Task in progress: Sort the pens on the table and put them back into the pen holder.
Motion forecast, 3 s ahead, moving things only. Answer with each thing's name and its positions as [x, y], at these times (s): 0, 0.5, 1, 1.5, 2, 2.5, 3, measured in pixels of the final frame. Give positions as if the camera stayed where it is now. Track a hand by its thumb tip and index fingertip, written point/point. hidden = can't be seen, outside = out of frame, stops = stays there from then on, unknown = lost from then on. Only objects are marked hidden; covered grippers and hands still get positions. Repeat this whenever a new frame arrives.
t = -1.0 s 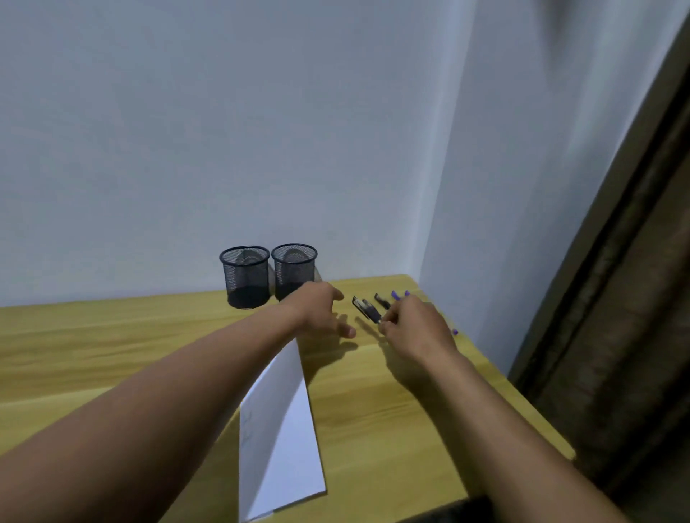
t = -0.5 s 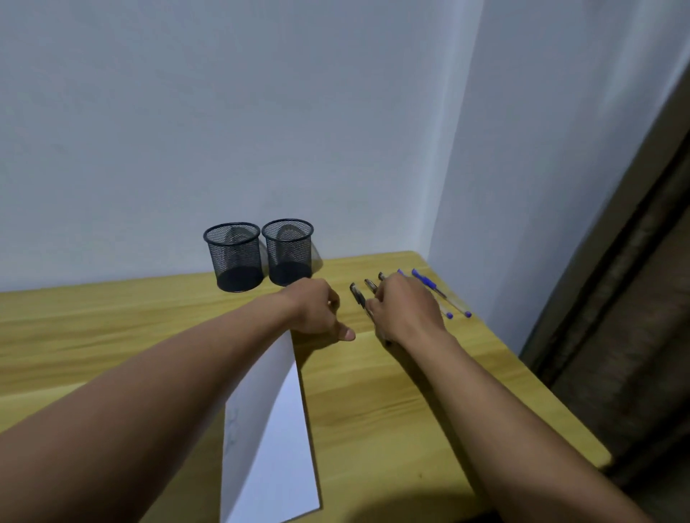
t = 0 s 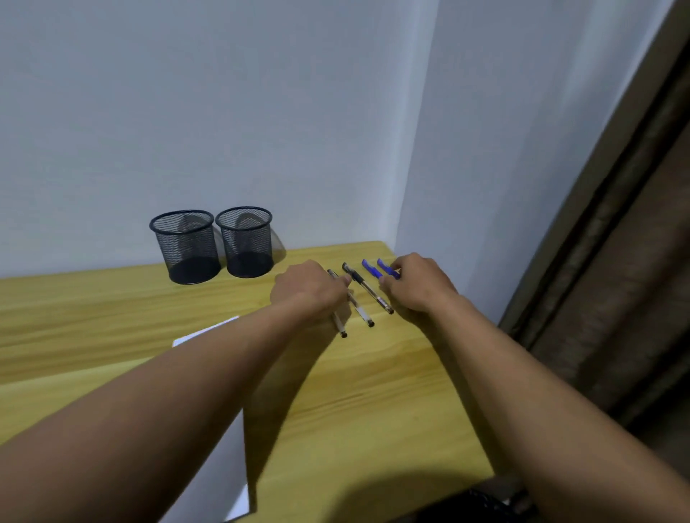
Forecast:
bunch of black pens: [359, 294] [370, 294] [355, 283] [361, 279] [273, 191] [103, 117] [138, 184]
pair of blue pens: [390, 275] [420, 282] [439, 303] [427, 311] [318, 236] [151, 119] [169, 177]
left hand: [348, 271]/[323, 294] [369, 285]/[346, 280] [355, 291]/[351, 272] [348, 286]/[355, 273] [291, 197]/[287, 187] [153, 126]/[136, 102] [187, 192]/[170, 187]
right hand: [382, 276]/[393, 277] [402, 289]/[401, 268] [410, 306]/[398, 296] [399, 312]/[386, 305] [354, 252]/[344, 244] [248, 167]/[247, 154] [238, 200]/[251, 187]

